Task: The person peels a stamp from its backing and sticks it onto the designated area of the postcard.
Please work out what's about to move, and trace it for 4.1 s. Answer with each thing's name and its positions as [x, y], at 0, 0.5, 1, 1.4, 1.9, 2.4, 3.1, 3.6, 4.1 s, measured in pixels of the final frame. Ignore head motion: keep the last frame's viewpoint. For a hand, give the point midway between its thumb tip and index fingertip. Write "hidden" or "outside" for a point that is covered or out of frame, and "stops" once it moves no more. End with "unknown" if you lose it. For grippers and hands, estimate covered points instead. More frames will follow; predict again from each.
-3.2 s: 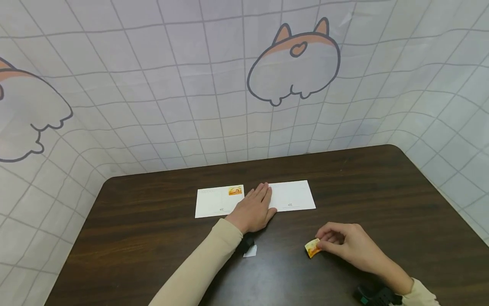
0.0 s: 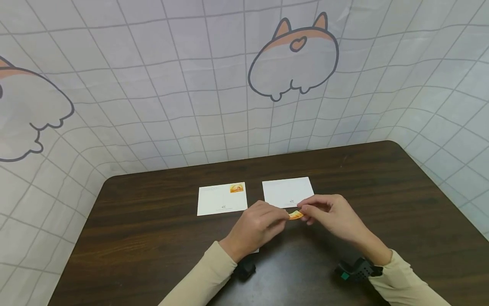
right hand: [297, 207] [300, 215] [298, 211] [300, 204] [293, 212] [291, 214] [290, 216] [294, 218] [294, 219]

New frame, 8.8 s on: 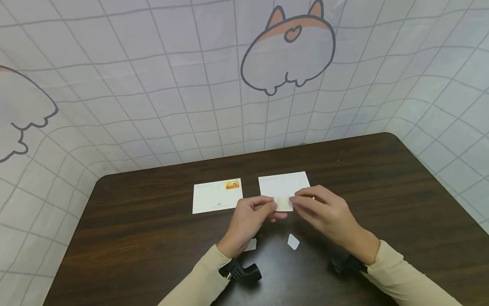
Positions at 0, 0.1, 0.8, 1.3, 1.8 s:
orange and yellow postage stamp: [283, 204] [283, 204] [288, 202] [290, 194] [292, 187]
left hand: [277, 200] [278, 201] [280, 200] [282, 196] [283, 187]
right hand: [290, 202] [290, 204] [294, 201] [297, 193] [297, 185]

